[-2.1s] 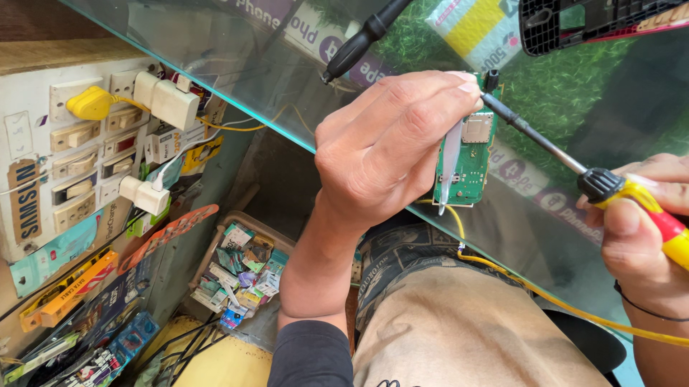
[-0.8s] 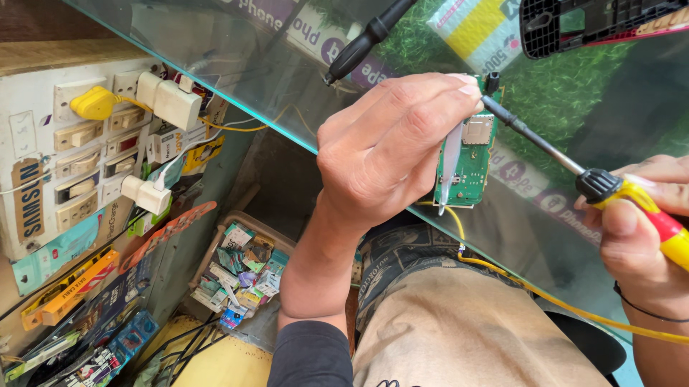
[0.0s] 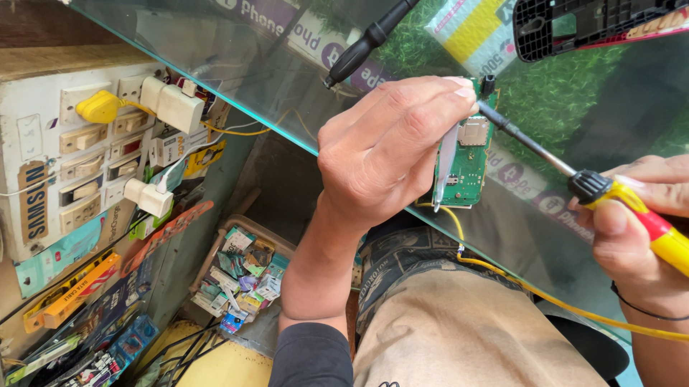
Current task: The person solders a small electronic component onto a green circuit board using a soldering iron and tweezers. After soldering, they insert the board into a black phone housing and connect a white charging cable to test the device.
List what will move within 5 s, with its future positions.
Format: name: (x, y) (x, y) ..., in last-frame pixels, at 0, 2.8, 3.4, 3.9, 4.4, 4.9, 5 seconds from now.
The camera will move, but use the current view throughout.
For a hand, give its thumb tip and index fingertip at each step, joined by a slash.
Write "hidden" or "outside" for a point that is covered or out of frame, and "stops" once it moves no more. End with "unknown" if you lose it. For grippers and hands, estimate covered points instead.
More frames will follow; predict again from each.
green circuit board with screen: (465, 148) (465, 148) (465, 148) (471, 133) (457, 121) stops
metal tweezers: hidden (354, 267) (603, 217) (568, 126) hidden hidden hidden
right hand: (598, 207)/(591, 198) (291, 194)/(359, 155) (568, 225)/(554, 217) (516, 144)/(543, 128) (505, 166)/(509, 157) (477, 168)/(505, 128) (464, 166)/(493, 121)

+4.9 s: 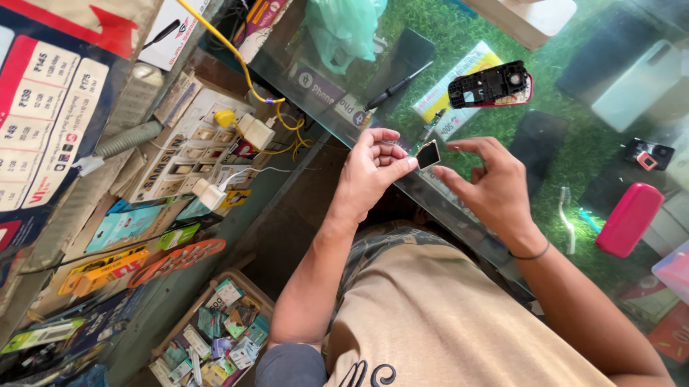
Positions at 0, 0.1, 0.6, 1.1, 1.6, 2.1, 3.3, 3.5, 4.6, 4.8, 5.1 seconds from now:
green circuit board with screen: (424, 145) (426, 144) (420, 144) (428, 175) (442, 187) (450, 205) (466, 220) (466, 220) (426, 256) (422, 251) (420, 253)
metal tweezers: hidden hidden hidden hidden (533, 180) (534, 187) (557, 243) (557, 254) (620, 259) (566, 253) (529, 260)
left hand: (412, 162)/(397, 136) (411, 161)/(397, 136) (397, 162)/(402, 145) (400, 178)/(421, 168) (405, 205)/(429, 186) (411, 229)/(439, 203) (450, 220)/(441, 215) (449, 216)/(443, 206) (399, 252)/(427, 236) (393, 246)/(412, 230) (391, 247)/(412, 233)
right hand: (439, 171)/(453, 151) (431, 169)/(446, 146) (435, 164)/(444, 159) (445, 168)/(445, 148) (481, 178)/(489, 158) (478, 192)/(488, 179) (483, 221)/(501, 216) (482, 226)/(502, 221) (536, 229)/(516, 208) (666, 244)/(565, 220) (525, 268)/(525, 252)

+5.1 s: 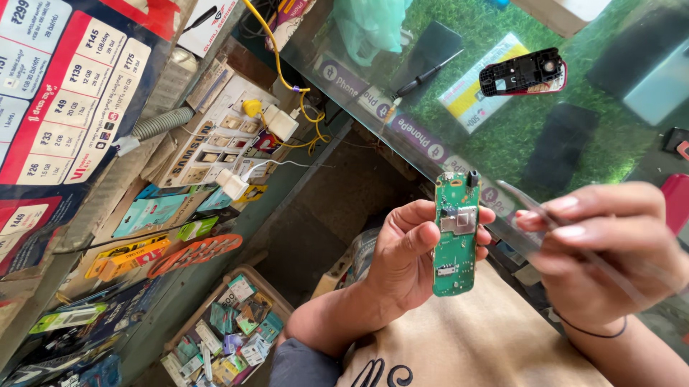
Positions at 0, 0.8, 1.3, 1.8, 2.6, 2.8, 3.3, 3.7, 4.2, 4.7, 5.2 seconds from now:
green circuit board with screen: (455, 233) (455, 253) (453, 257) (452, 257) (450, 251) (449, 254) (446, 251) (414, 238) (426, 229) (410, 218) (411, 204)
metal tweezers: (571, 239) (484, 259) (479, 256) (478, 254) (567, 254) (564, 249) (556, 222) (464, 173) (508, 144) (509, 160) (509, 160)
left hand: (424, 228)/(444, 215) (426, 256)/(448, 234) (424, 263)/(445, 240) (423, 262)/(444, 234) (416, 247)/(449, 236) (416, 250)/(451, 239) (412, 248)/(446, 235) (392, 249)/(416, 223) (411, 247)/(423, 219) (399, 234)/(408, 201) (411, 221)/(409, 186)
right hand: (567, 246)/(565, 232) (480, 276)/(476, 263) (477, 275)/(472, 265) (476, 276)/(471, 268) (536, 235)/(553, 232) (534, 227)/(553, 225) (524, 205)/(541, 189) (484, 181)/(473, 150) (497, 165)/(502, 138) (514, 101)/(551, 41) (521, 100)/(532, 55)

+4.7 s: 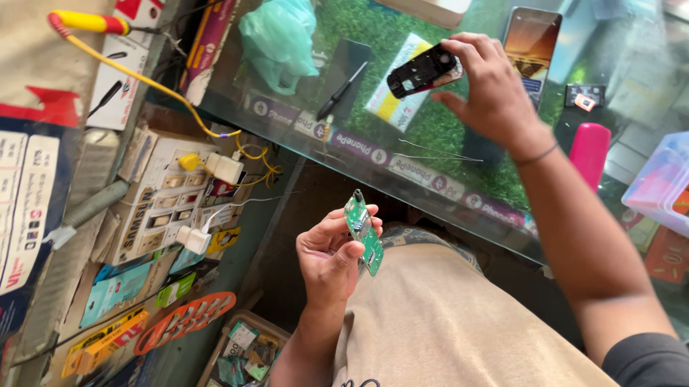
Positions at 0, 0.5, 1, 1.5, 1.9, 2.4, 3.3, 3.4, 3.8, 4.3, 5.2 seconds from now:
green circuit board with screen: (364, 232) (361, 219) (424, 186) (446, 203) (455, 213) (435, 217) (450, 219) (448, 219) (436, 219) (449, 212) (455, 201)
black phone housing: (421, 71) (423, 77) (441, 176) (449, 194) (457, 204) (433, 209) (444, 213) (442, 213) (430, 216) (442, 211) (449, 198)
left hand: (356, 251)/(359, 216) (365, 236)/(354, 202) (413, 210)/(414, 178) (426, 230)/(435, 192) (439, 238)/(448, 195) (419, 230)/(416, 202) (420, 232)/(418, 207) (417, 230)/(414, 208) (407, 227)/(403, 211) (414, 222)/(408, 206) (418, 223)/(418, 197)
right hand: (433, 96)/(446, 37) (439, 94)/(435, 53) (445, 201)/(441, 129) (453, 226)/(452, 158) (462, 229)/(461, 188) (470, 231)/(482, 186) (501, 196)/(505, 175) (499, 196)/(502, 178) (472, 233)/(484, 176) (432, 223)/(479, 183) (450, 208)/(493, 166)

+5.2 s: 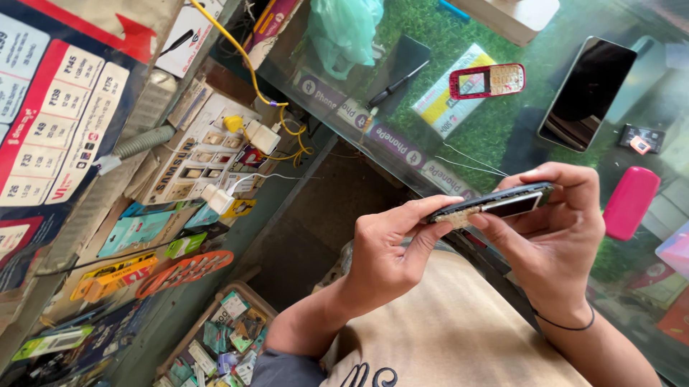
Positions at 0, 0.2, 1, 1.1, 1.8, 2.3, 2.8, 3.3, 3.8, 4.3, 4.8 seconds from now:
green circuit board with screen: (487, 209) (493, 211) (494, 215) (485, 206) (469, 184) (462, 184) (456, 216) (457, 219) (457, 227) (455, 226) (452, 230)
black phone housing: (488, 200) (492, 202) (495, 208) (486, 196) (465, 178) (459, 181) (454, 207) (455, 208) (458, 216) (458, 214) (447, 220)
left hand: (446, 221)/(452, 196) (446, 219)/(454, 195) (449, 215)/(452, 197) (441, 208)/(448, 189) (434, 207)/(433, 188) (441, 213)/(437, 192) (446, 209)/(458, 190) (447, 211)/(456, 188) (439, 218)/(455, 197) (437, 215)/(453, 198) (447, 215)/(444, 199)
right hand: (479, 215)/(533, 182) (480, 217)/(536, 188) (481, 220)/(545, 185) (476, 223)/(534, 179) (457, 209)/(477, 194) (467, 209)/(478, 198) (460, 236)/(466, 223) (463, 242)/(469, 230) (465, 249)/(470, 236) (465, 249)/(470, 239) (459, 251)/(465, 241)

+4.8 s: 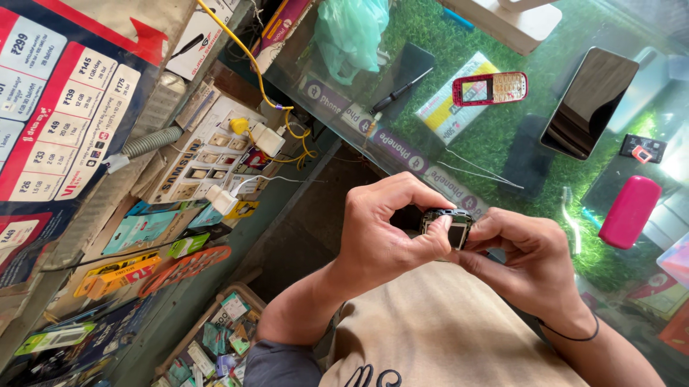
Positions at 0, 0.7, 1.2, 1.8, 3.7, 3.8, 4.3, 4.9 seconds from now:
green circuit board with screen: (452, 233) (442, 238) (448, 223) (419, 200) hidden hidden hidden hidden
black phone housing: (447, 224) (440, 227) (447, 222) (419, 196) (374, 217) (372, 217) (367, 219) (377, 215)
black phone battery: (643, 148) (643, 148) (643, 148) (643, 148) (643, 148) (643, 148) (629, 149) (620, 180)
left hand: (447, 218)/(444, 203) (446, 217)/(445, 202) (415, 192)/(442, 190) (433, 227)/(405, 193) (354, 229)/(379, 189) (351, 229)/(373, 187) (349, 232)/(367, 188) (358, 228)/(375, 187)
right hand: (459, 255)/(465, 245) (456, 256)/(463, 244) (463, 244)/(469, 229) (429, 228)/(440, 209) outside (576, 369)/(607, 368) (634, 158)/(641, 136) (618, 188)/(639, 170)

